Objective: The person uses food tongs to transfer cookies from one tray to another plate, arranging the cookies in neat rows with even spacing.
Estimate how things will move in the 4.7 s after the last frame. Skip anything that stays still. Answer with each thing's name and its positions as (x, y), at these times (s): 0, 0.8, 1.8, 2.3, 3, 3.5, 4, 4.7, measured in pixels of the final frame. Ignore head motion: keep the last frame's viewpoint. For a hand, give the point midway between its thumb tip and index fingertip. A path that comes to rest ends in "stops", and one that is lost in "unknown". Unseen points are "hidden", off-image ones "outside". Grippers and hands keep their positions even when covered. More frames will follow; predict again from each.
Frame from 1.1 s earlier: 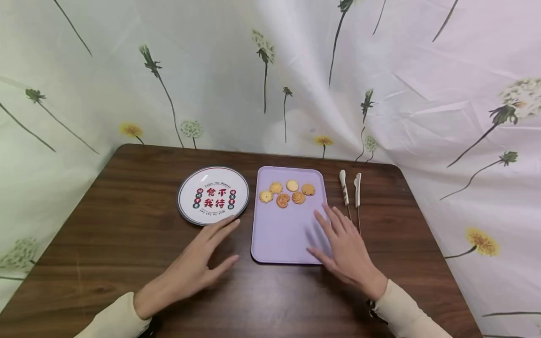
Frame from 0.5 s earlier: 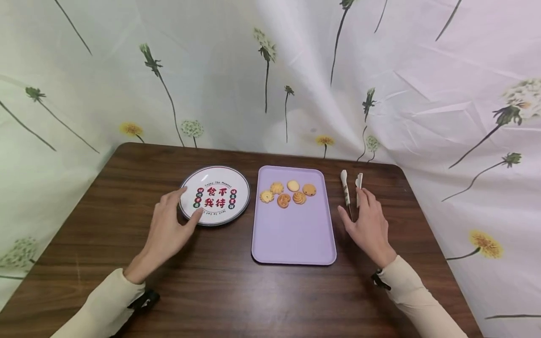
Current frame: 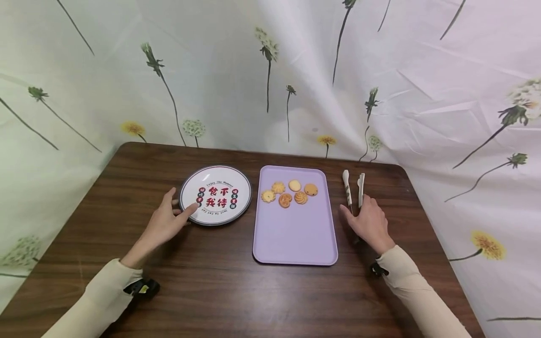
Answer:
white food tongs: (354, 200) (355, 200) (355, 186) (342, 189) (331, 196) (330, 196) (328, 195) (328, 191)
left hand: (174, 195) (174, 201) (175, 200) (175, 201) (180, 202) stops
right hand: (341, 202) (345, 203) (347, 187) (335, 193) (327, 201) (327, 200) (324, 198) (324, 195)

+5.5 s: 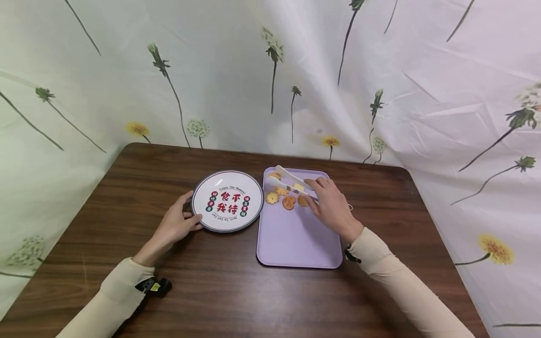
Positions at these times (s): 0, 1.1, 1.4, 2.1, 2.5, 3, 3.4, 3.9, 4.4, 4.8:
white food tongs: (296, 184) (245, 189) (239, 190) (231, 191) (233, 190) (253, 183) (282, 179) (305, 188) (315, 196) (321, 200)
round golden cookie with dark specks: (275, 177) (226, 186) (219, 187) (212, 188) (213, 189) stops
right hand: (292, 189) (240, 192) (234, 192) (228, 193) (231, 192) (252, 185) (279, 184) (301, 193) (311, 202) (318, 206)

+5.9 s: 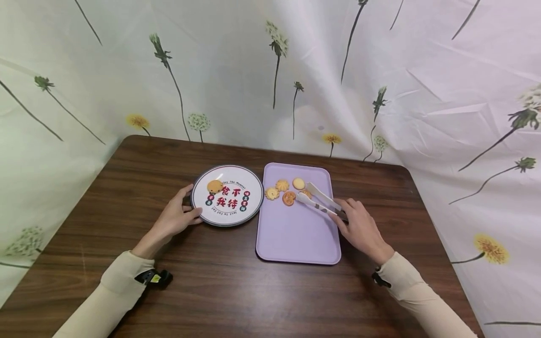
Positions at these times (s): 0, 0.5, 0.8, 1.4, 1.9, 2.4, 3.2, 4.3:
white food tongs: (323, 202) (323, 202) (323, 201) (314, 194) (295, 189) (272, 186) (254, 189) (257, 183)
golden swirl cookie: (305, 194) (306, 192) (307, 191) (296, 184) (276, 180) (254, 180) (235, 184) (233, 187)
right hand: (320, 208) (320, 207) (320, 207) (311, 200) (291, 194) (269, 190) (249, 191) (257, 187)

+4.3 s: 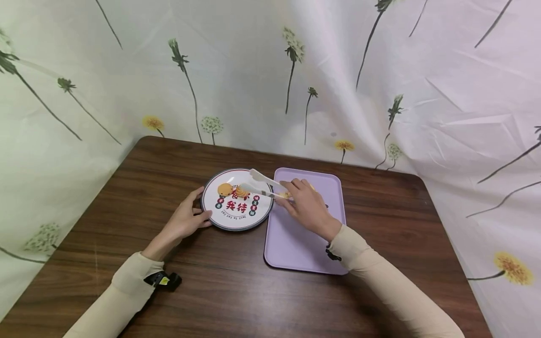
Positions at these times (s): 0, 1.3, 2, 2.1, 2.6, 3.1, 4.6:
white food tongs: (268, 187) (323, 192) (329, 195) (329, 195) (328, 195) (326, 196) (323, 194)
right hand: (267, 191) (319, 198) (326, 200) (326, 200) (323, 201) (323, 201) (319, 199)

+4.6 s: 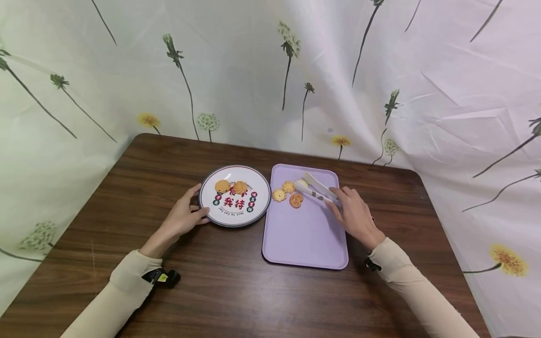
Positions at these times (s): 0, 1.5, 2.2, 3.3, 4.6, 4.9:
white food tongs: (320, 191) (290, 186) (275, 189) (277, 189) (309, 200) (312, 201)
pale smooth round cookie: (303, 183) (270, 180) (258, 187) stops
right hand: (316, 196) (287, 192) (273, 194) (276, 195) (306, 204) (309, 206)

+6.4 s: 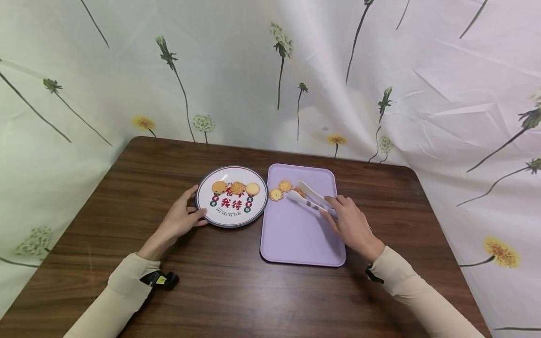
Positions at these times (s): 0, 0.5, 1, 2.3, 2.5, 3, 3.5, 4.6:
white food tongs: (314, 200) (315, 200) (315, 200) (307, 192) (298, 190) (269, 188) (247, 198) (230, 202)
round orange-brown patterned cookie: (298, 192) (298, 192) (298, 192) (289, 184) (281, 183) (252, 185) (230, 194) (212, 199)
right hand: (311, 205) (312, 205) (312, 206) (303, 197) (295, 197) (269, 195) (246, 202) (228, 204)

